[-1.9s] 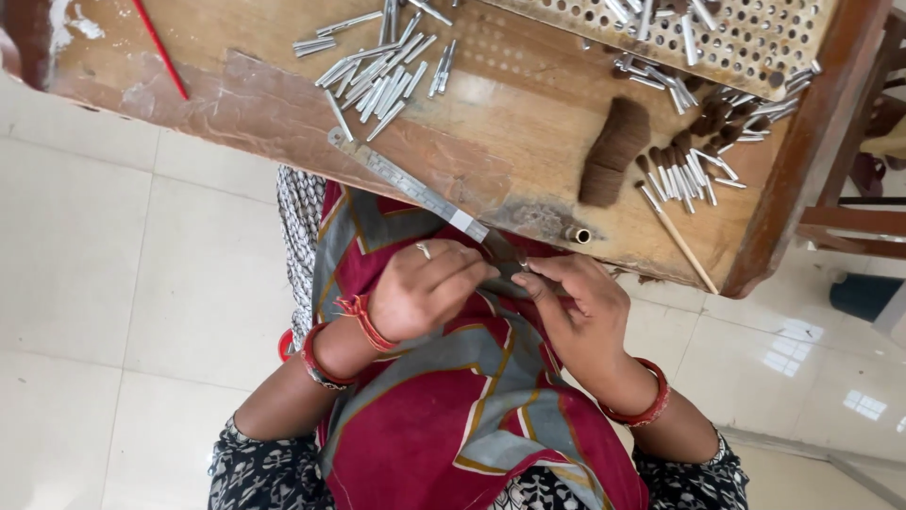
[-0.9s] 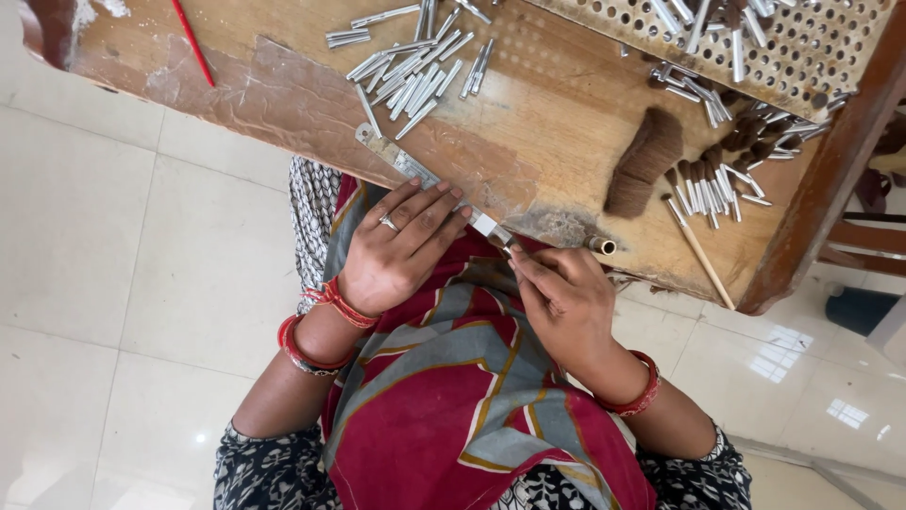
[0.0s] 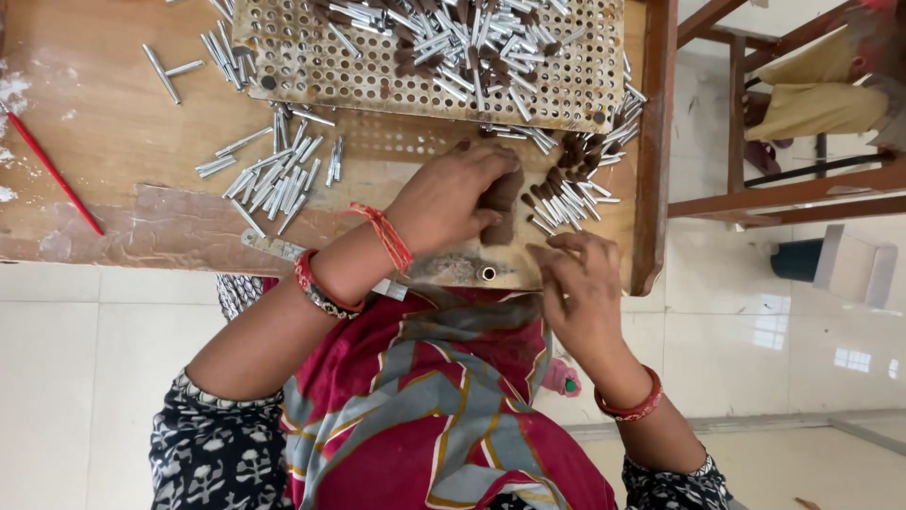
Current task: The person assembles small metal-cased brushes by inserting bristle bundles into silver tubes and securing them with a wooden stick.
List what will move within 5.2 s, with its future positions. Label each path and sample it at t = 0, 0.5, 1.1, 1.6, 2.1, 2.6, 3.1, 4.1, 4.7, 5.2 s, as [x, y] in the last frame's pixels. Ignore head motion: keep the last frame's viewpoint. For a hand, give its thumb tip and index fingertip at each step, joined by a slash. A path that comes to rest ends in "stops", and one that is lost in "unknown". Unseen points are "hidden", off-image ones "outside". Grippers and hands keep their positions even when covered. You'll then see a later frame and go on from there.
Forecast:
tuft of brown bristles: hidden hidden [507, 268] [509, 278] [507, 281] [495, 301] [496, 314] [501, 280] [496, 285] [490, 278]
left hand: [495, 221]/[513, 164] [496, 240]/[510, 195] [496, 252]/[517, 168] [501, 246]/[523, 169] [474, 245]/[468, 193] [489, 319]/[488, 291] [498, 315]/[494, 321] [486, 287]/[496, 264] [482, 296]/[485, 236] [474, 293]/[468, 249]
right hand: [550, 272]/[534, 249] [537, 277]/[509, 258] [518, 277]/[511, 266] [523, 291]/[510, 283] [518, 294]/[507, 272] [510, 311]/[508, 300] [499, 333]/[504, 299] [513, 287]/[509, 269] [502, 309]/[507, 275] [495, 288]/[494, 264]

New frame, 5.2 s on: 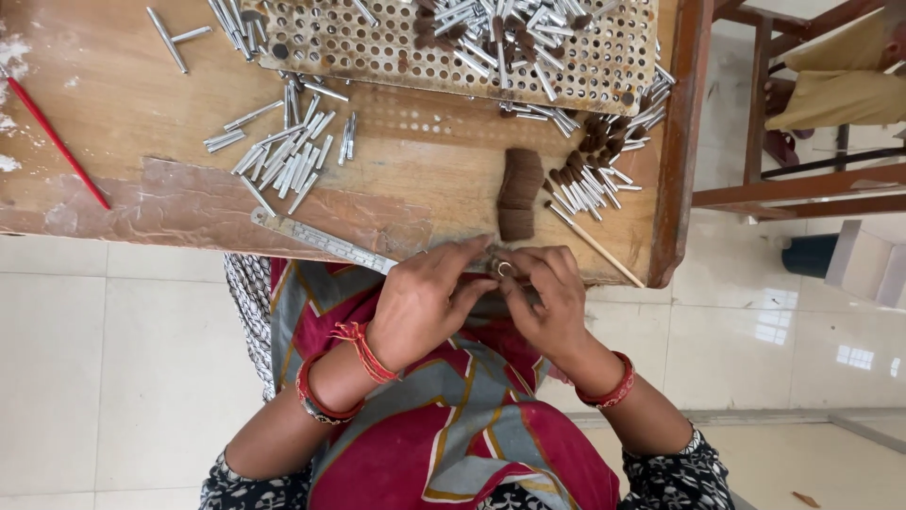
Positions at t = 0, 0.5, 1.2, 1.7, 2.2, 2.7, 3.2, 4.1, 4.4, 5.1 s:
tuft of brown bristles: [504, 268] [501, 268] [506, 264] [508, 268] [508, 307] [510, 299] [498, 325] hidden hidden [511, 313]
left hand: [488, 283]/[484, 238] [496, 283]/[488, 261] [487, 277]/[490, 258] [496, 288]/[488, 257] [494, 307]/[505, 313] [486, 302]/[489, 303] [492, 326]/[494, 324] [319, 152]/[313, 146] [317, 165]/[320, 148] [482, 299]/[482, 293]
right hand: [507, 278]/[508, 254] [505, 282]/[506, 258] [503, 278]/[504, 246] [517, 269]/[517, 260] [522, 309]/[519, 301] [548, 306]/[542, 298] [511, 330]/[507, 304] [515, 313]/[507, 299] [522, 311]/[512, 296] [516, 315]/[521, 304]

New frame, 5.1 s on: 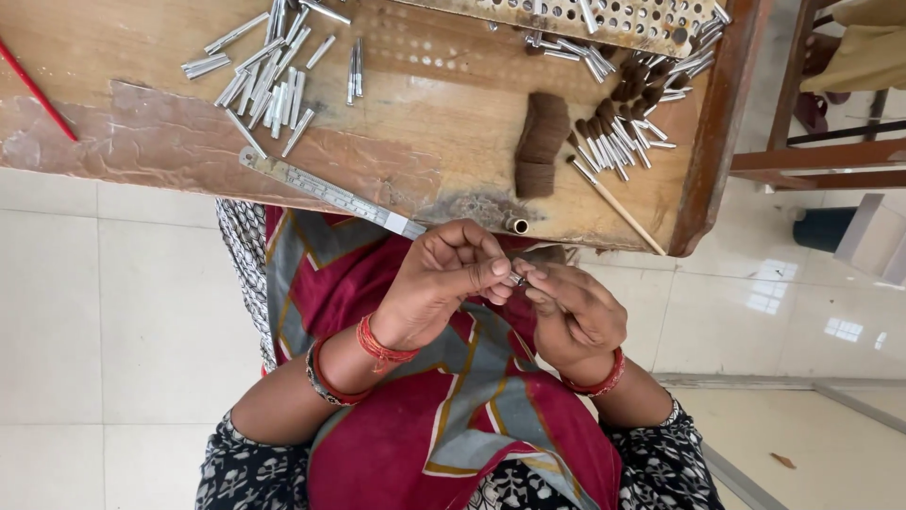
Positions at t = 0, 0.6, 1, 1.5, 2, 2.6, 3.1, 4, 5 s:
thin wooden stick: [617, 205] [617, 205] [617, 205] [617, 205] [617, 205] [617, 205] [617, 205] [563, 264] [616, 218]
silver metal tube: [514, 279] [509, 282] [500, 267] [501, 275] [501, 266] [513, 274] [513, 268] [486, 212] [506, 230]
left hand: [495, 264]/[495, 257] [493, 265]/[494, 264] [484, 257]/[481, 249] [486, 262]/[485, 254] [485, 262]/[481, 248] [490, 267]/[489, 258] [490, 270]/[488, 260] [480, 217]/[479, 205] [498, 241]/[500, 221]
right hand: [531, 283]/[537, 272] [521, 285]/[526, 275] [519, 279]/[516, 259] [516, 289]/[512, 262] [525, 296]/[531, 254] [531, 286]/[537, 262] [513, 297]/[529, 259] [566, 270]/[567, 255] [614, 230]/[612, 204]

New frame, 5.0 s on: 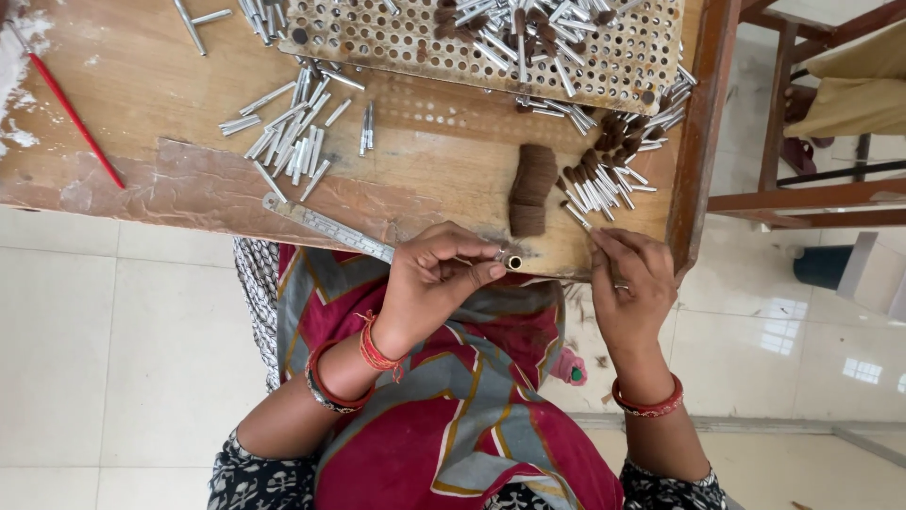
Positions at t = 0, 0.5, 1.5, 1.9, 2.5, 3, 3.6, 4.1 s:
tuft of brown bristles: hidden hidden [485, 294] [422, 267] [437, 266] hidden hidden hidden
silver metal tube: [501, 256] [514, 271] [498, 285] [435, 274] [452, 274] hidden hidden hidden
left hand: [494, 267]/[495, 249] [509, 287]/[507, 273] [472, 306]/[470, 292] [365, 268]/[372, 242] [399, 265]/[386, 240] [527, 211]/[551, 151] [535, 219]/[562, 162] [531, 231]/[559, 152]
right hand: [602, 256]/[598, 232] [524, 279]/[526, 268] [499, 295]/[501, 285] [450, 287]/[437, 270] [467, 291]/[452, 269] [601, 235]/[591, 220] [568, 263]/[543, 243] [544, 257]/[545, 245]

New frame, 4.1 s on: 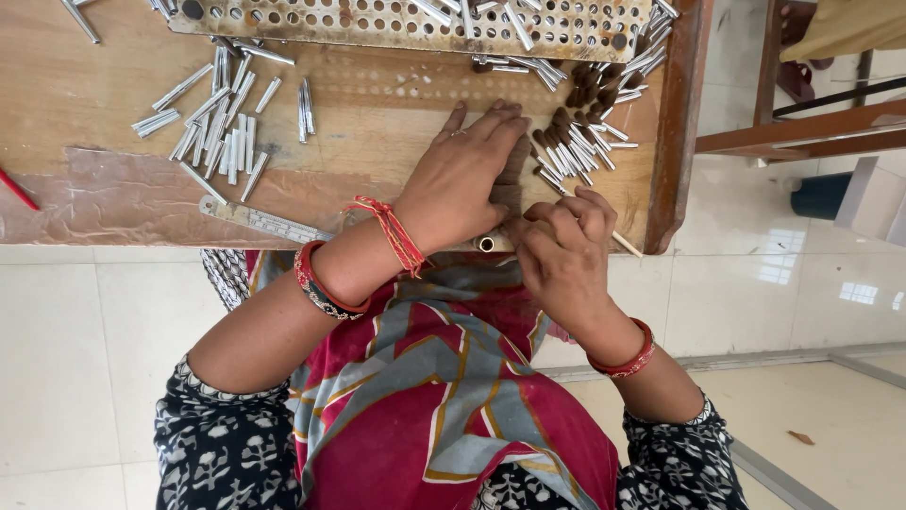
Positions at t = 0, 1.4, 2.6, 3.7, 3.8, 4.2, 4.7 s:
tuft of brown bristles: [510, 227] [498, 271] [502, 242] [497, 247] [494, 252] [496, 239] [498, 236]
left hand: [500, 208]/[521, 119] [484, 287]/[485, 272] [484, 252]/[495, 229] [485, 267]/[481, 191] [481, 264]/[478, 193] [484, 270]/[475, 209] [495, 268]/[478, 232]
right hand: [515, 236]/[514, 224] [507, 281]/[502, 273] [516, 246]/[516, 233] [497, 273]/[514, 226] [506, 266]/[506, 239] [504, 246]/[507, 227] [513, 246]/[509, 225]

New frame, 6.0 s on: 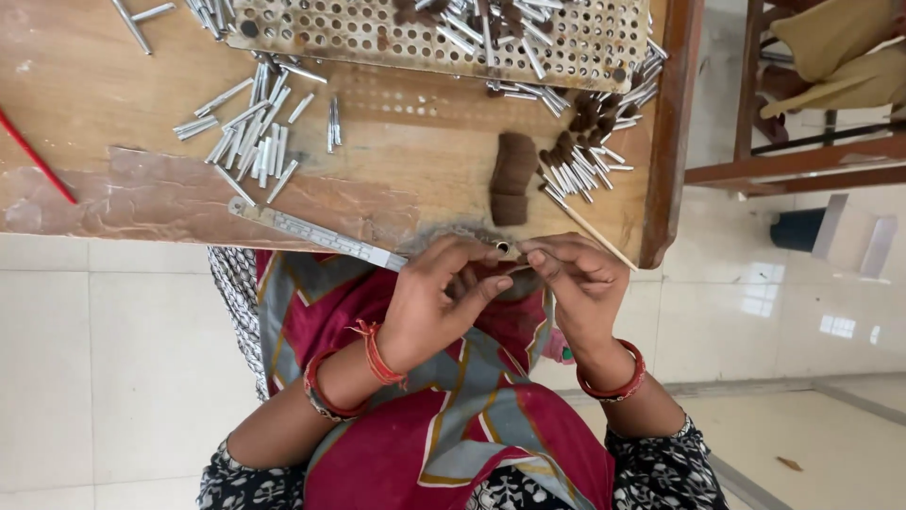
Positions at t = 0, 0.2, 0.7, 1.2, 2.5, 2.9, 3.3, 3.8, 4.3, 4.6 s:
tuft of brown bristles: [517, 251] [514, 286] [513, 289] [497, 299] hidden [515, 290] [515, 290] [520, 295] [524, 300] [527, 303]
silver metal tube: hidden hidden hidden hidden [483, 242] [504, 290] [507, 289] [506, 286] [512, 291] [508, 294]
left hand: [504, 284]/[493, 255] [499, 285]/[511, 284] [498, 291]/[505, 291] [495, 299]/[495, 301] [467, 246]/[469, 233] [485, 278]/[485, 272] [490, 277]/[491, 275] [490, 281]/[486, 271] [491, 286]/[489, 276] [488, 289]/[485, 280]
right hand: [536, 256]/[533, 249] [531, 285]/[527, 276] [529, 292]/[524, 282] [505, 309]/[504, 282] [532, 283]/[526, 269] [523, 294]/[523, 283] [522, 292]/[524, 279] [521, 295]/[519, 276] [521, 299]/[521, 274] [509, 309]/[520, 259]

